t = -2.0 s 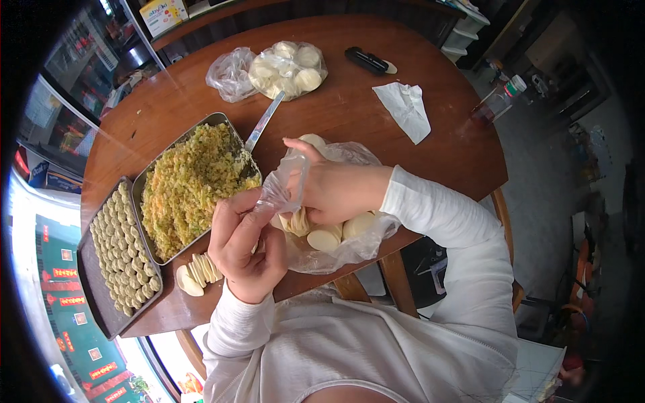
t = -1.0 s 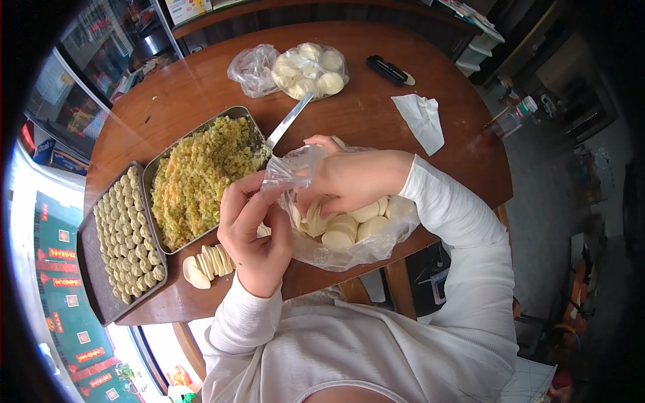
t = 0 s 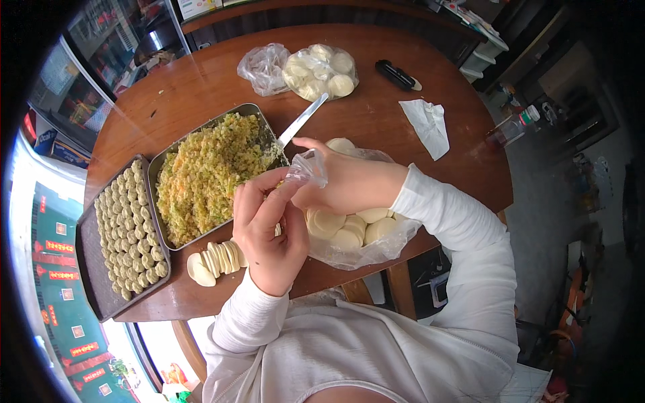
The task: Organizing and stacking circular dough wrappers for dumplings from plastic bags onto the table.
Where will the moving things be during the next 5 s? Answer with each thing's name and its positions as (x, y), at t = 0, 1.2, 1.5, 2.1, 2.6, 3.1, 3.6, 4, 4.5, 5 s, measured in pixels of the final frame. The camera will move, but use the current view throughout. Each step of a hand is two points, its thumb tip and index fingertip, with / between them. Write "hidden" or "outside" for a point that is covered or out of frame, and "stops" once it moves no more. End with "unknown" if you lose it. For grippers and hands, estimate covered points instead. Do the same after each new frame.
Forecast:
left hand: (277, 204)/(294, 178) (273, 202)/(292, 175) (275, 204)/(289, 181) (279, 208)/(289, 184) (284, 210)/(294, 182) (282, 212)/(293, 182) (284, 208)/(296, 178) (283, 209)/(296, 183) (290, 213)/(301, 188) (285, 204)/(291, 175)
right hand: (311, 203)/(309, 205) (309, 215)/(312, 210) (305, 206)/(308, 204) (326, 208)/(316, 206) (334, 225)/(312, 209) (334, 230)/(315, 213) (357, 207)/(343, 178) (382, 210)/(380, 179) (380, 214)/(376, 188) (322, 168)/(311, 159)

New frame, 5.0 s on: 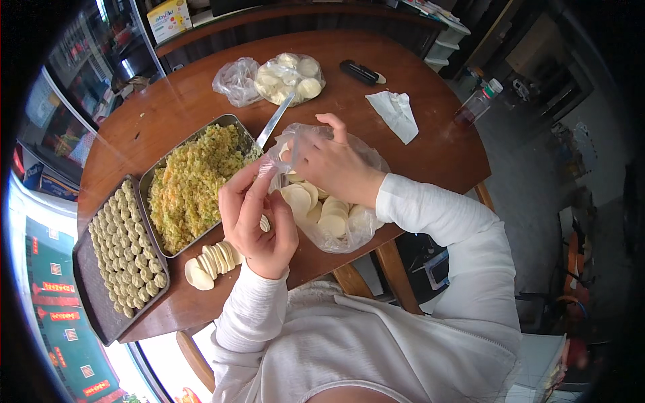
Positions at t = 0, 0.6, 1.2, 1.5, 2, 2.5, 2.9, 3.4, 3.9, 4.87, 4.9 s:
large clear plastic bag of dough wrappers: (329, 193) (332, 199) (331, 198) (333, 194) (336, 193) (340, 188) (340, 188) (344, 188) (345, 189) (340, 191) (340, 191)
left hand: (269, 195)/(271, 166) (269, 203)/(278, 174) (274, 198)/(271, 162) (276, 198)/(278, 175) (279, 208)/(281, 185) (299, 201)/(310, 181) (309, 197)/(316, 179) (299, 195)/(289, 164) (299, 194)/(279, 160) (300, 194)/(286, 155) (300, 194)/(286, 155)
right hand: (299, 162)/(288, 156) (302, 170)/(296, 169) (303, 174)/(294, 170) (331, 207)/(327, 195) (367, 220)/(354, 202) (392, 204)/(372, 186) (392, 205)/(374, 183) (396, 207)/(381, 190) (394, 200)/(383, 182) (347, 155)/(337, 153) (346, 155)/(334, 153)

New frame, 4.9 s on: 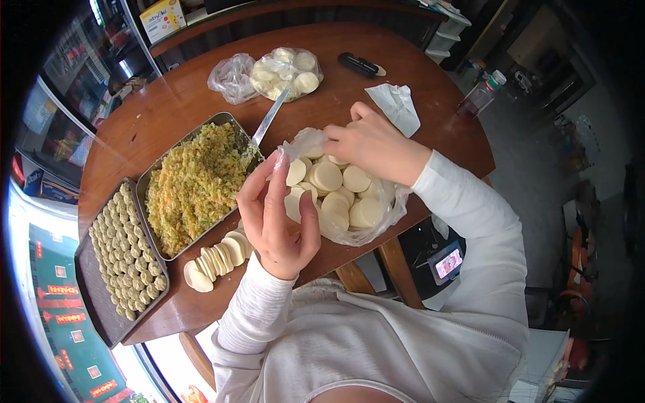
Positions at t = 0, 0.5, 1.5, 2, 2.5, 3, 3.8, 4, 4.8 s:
large clear plastic bag of dough wrappers: (340, 189) (343, 180) (335, 186) (335, 187) (334, 183) (331, 189) (347, 188) (354, 188) (362, 186)
left hand: (297, 193)/(280, 154) (299, 193)/(281, 152) (311, 237)/(311, 227) (344, 256)/(340, 256) (340, 260)/(335, 260) (338, 260)/(332, 260) (341, 245)/(338, 245) (318, 169)/(295, 132) (334, 195)/(321, 187)
right hand: (345, 152)/(333, 150) (378, 143)/(360, 130) (383, 216)/(376, 206) (361, 174)/(355, 165) (331, 233)/(319, 228) (347, 225)/(328, 212) (420, 232)/(418, 221) (451, 200)/(452, 190) (330, 230)/(322, 213)

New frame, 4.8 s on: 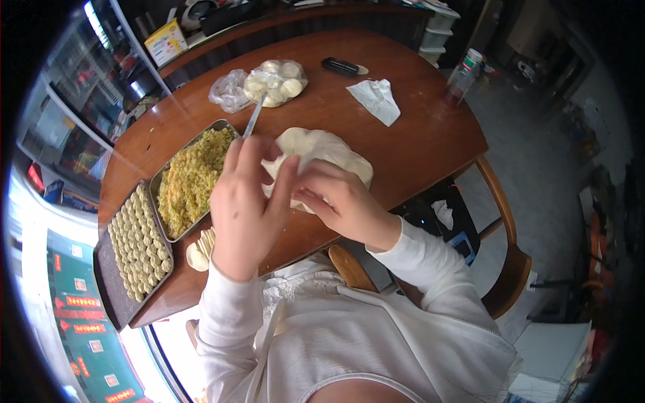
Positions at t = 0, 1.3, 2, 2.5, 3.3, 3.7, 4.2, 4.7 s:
large clear plastic bag of dough wrappers: (321, 161) (290, 170) (291, 167) (295, 166) (313, 169) (313, 171) (305, 176) (318, 169)
left hand: (293, 169)/(283, 164) (321, 187)/(325, 181) (321, 174)/(325, 180) (320, 182)/(322, 185) (293, 181)/(294, 173) (273, 156)/(270, 152) (276, 158)/(271, 155) (312, 176)/(266, 147)
right hand: (299, 204)/(289, 188) (334, 163)/(332, 161) (317, 199)/(333, 190) (319, 197)/(327, 188) (345, 203)/(348, 202) (359, 203)/(363, 200) (309, 183)/(303, 159) (308, 147)/(308, 147)

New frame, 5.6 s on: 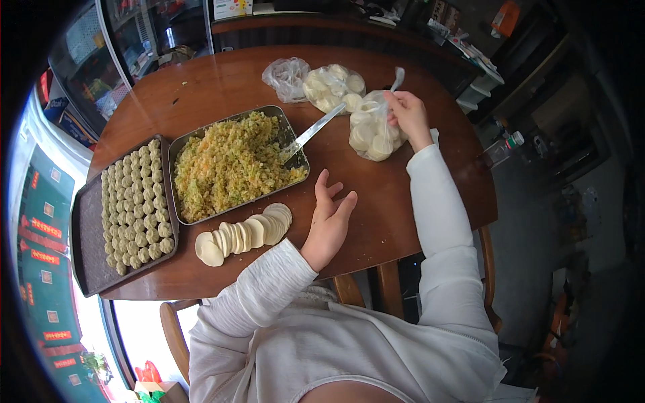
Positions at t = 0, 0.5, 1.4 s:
white paper tissue: (434, 136) (420, 168) (388, 188)
left hand: (352, 194)/(326, 170) (363, 203)/(352, 176) (355, 211)/(370, 197)
right hand: (391, 92)/(391, 98) (420, 166)/(423, 168) (495, 265)/(486, 260)

